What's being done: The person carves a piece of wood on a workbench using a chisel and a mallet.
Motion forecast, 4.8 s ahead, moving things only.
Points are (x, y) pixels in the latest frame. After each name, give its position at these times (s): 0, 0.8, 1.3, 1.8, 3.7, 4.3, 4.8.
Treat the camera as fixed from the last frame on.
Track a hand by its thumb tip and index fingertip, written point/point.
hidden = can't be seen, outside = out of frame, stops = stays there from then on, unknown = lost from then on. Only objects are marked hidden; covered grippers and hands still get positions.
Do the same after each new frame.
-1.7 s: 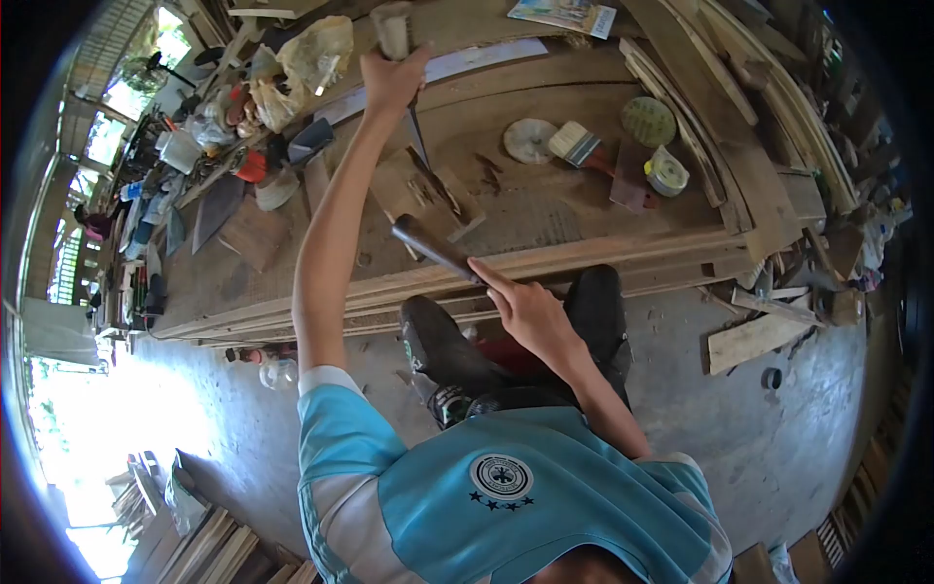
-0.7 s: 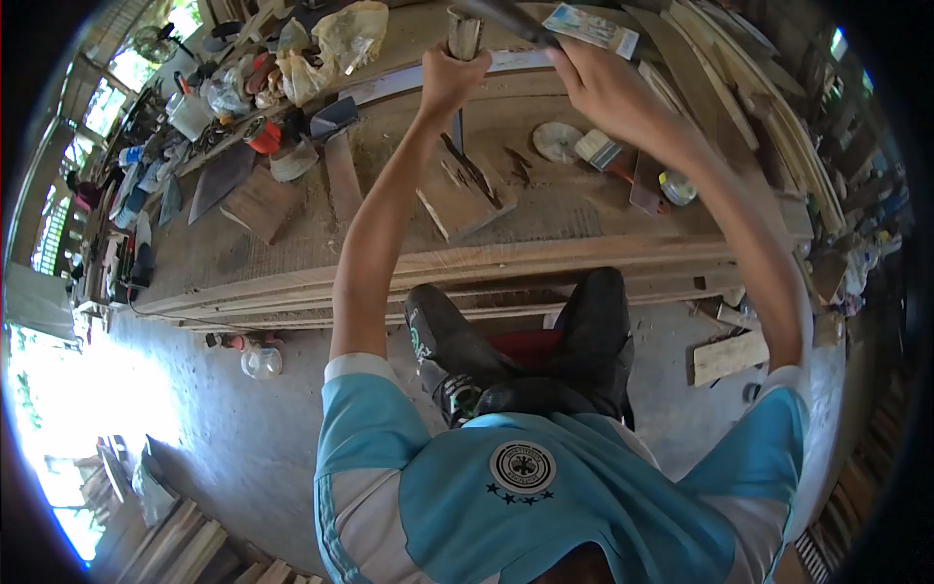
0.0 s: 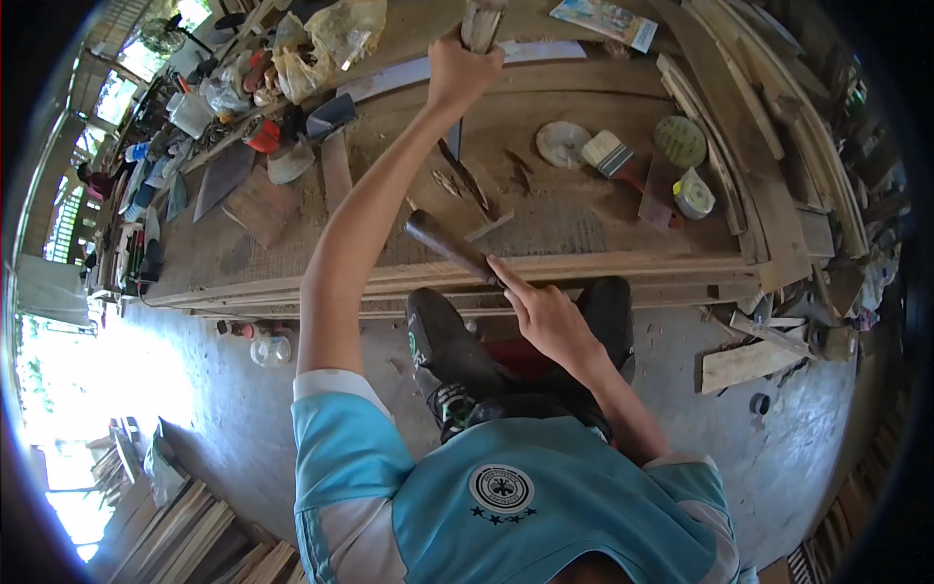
wide chisel with mushroomed wooden handle: (467, 70) (472, 71) (342, 132) (361, 134) (387, 117) (354, 147) (344, 165)
dark metal striking tool with round handle (mallet): (492, 274) (499, 280) (493, 282) (490, 279) (482, 83) (529, 255) (529, 255)
left hand: (497, 52)/(485, 60) (510, 64)/(488, 65) (329, 97)/(305, 101) (359, 100)/(340, 105) (402, 75)/(393, 98) (365, 117)/(348, 124) (351, 146)/(324, 149)
right hand: (510, 298)/(499, 256) (513, 302)/(507, 258) (504, 301)/(498, 258) (505, 303)/(496, 260) (274, 7)/(342, 31) (531, 270)/(542, 285) (528, 271)/(542, 285)

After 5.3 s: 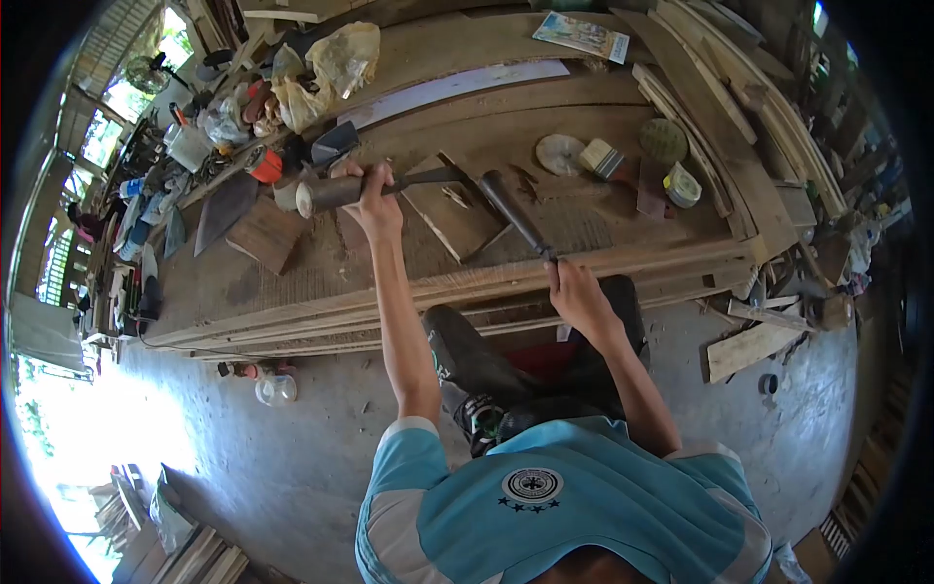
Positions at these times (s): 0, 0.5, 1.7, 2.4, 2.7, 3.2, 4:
wide chisel with mushroomed wooden handle: (374, 185) (388, 231) (380, 145) (377, 152) (385, 142) (387, 140) (364, 180)
dark metal striking tool with round handle (mallet): (547, 254) (548, 255) (545, 256) (547, 228) hidden hidden (535, 243)
left hand: (381, 165)/(354, 172) (369, 224)/(357, 233) (373, 103)/(360, 111) (386, 118)/(354, 117) (395, 117)/(376, 114) (394, 115)/(389, 118) (372, 156)/(352, 161)
right hand: (548, 267)/(560, 278) (547, 270)/(560, 279) (549, 273)/(563, 283) (551, 244)/(556, 255) (374, 50)/(397, 41) (356, 57)/(388, 42) (537, 254)/(552, 270)

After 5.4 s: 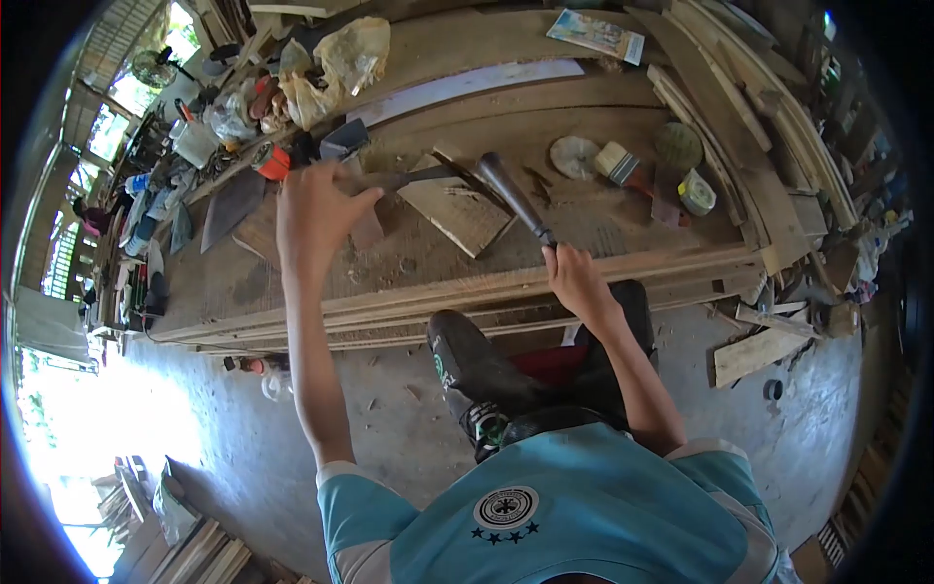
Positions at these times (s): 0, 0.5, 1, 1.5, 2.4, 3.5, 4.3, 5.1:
wide chisel with mushroomed wooden handle: (372, 181) (432, 106) (426, 112) (431, 114) (417, 133) (477, 111) (478, 112) (460, 118)
dark metal striking tool with round handle (mallet): (546, 238) (547, 247) (547, 249) (562, 238) (560, 280) (683, 125) (530, 295) (797, 101)
left hand: (372, 192)/(340, 171) (464, 78)/(450, 86) (440, 74)/(411, 61) (442, 87)/(439, 93) (431, 110)/(419, 107) (510, 103)/(493, 109) (512, 102)/(494, 111) (491, 104)/(478, 107)
right hand: (542, 251)/(561, 268) (546, 259)/(561, 275) (551, 262)/(562, 276) (567, 248)/(577, 273) (562, 288)/(571, 315) (637, 45)/(653, 83) (539, 308)/(554, 303) (822, 66)/(795, 66)

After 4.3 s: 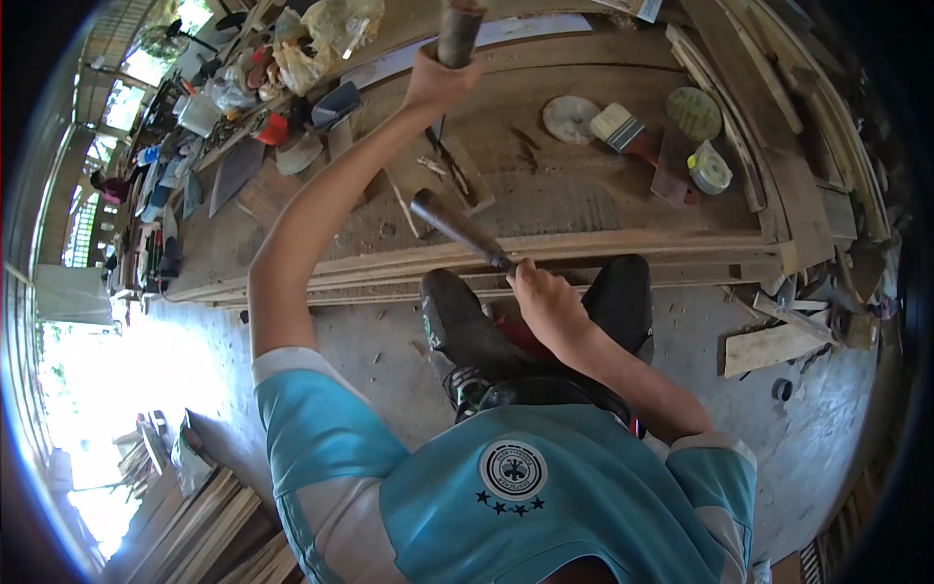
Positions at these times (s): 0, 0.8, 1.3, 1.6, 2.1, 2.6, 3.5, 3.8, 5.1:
wide chisel with mushroomed wooden handle: (448, 73) (430, 81) (420, 87) (434, 109) (441, 140) (446, 250) (570, 196) (603, 214) (487, 80)
dark metal striking tool with round handle (mallet): (508, 266) (819, 57) (804, 76) (582, 92) (549, 121) (524, 123) (524, 123) (524, 123) hidden
grooved wooden block: (439, 185) (439, 185) (439, 185) (411, 194) (421, 190) (428, 187) (442, 195) (441, 194) (464, 203)
left hand: (482, 61)/(462, 72) (459, 64)/(446, 69) (450, 72)/(441, 73) (462, 93)/(449, 87) (454, 187)/(399, 134) (461, 192)/(389, 157) (456, 214)/(416, 156) (446, 182)/(444, 161) (506, 216)/(429, 192)

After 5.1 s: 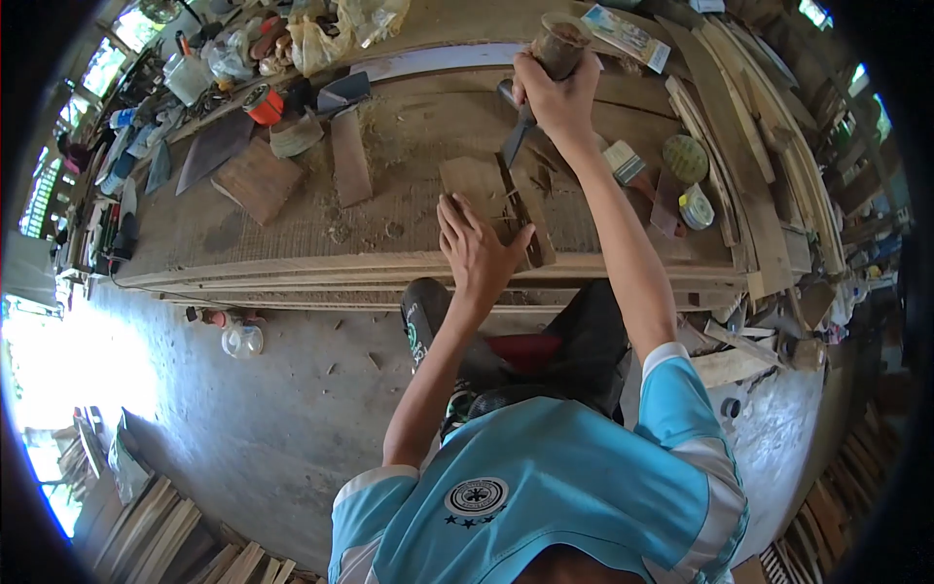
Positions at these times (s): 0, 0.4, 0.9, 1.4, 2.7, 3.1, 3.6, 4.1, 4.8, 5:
wide chisel with mushroomed wooden handle: (534, 99) (492, 95) (492, 101) (488, 106) (501, 104) (496, 111) (496, 104) (494, 88) (575, 137) (588, 159)
dark metal striking tool with round handle (mallet): hidden hidden hidden (568, 156) hidden hidden (619, 172) (586, 164) stops
grooved wooden block: (496, 212) (507, 219) (529, 231) (529, 231) (529, 231) (529, 231) (529, 231) (497, 202) (487, 206) (488, 205)
left hand: (528, 229)/(455, 195) (533, 232)/(459, 203) (526, 153)/(488, 110) (535, 110)/(520, 125) (543, 110)/(526, 123) (537, 109)/(520, 124) (542, 104)/(516, 113) (536, 113)/(512, 107) (517, 221)/(478, 151) (517, 220)/(477, 150)
right hand: (517, 57)/(526, 61) (457, 63)/(463, 43) (465, 96)/(467, 69) (584, 179)/(587, 167) (702, 87)/(709, 78) unknown

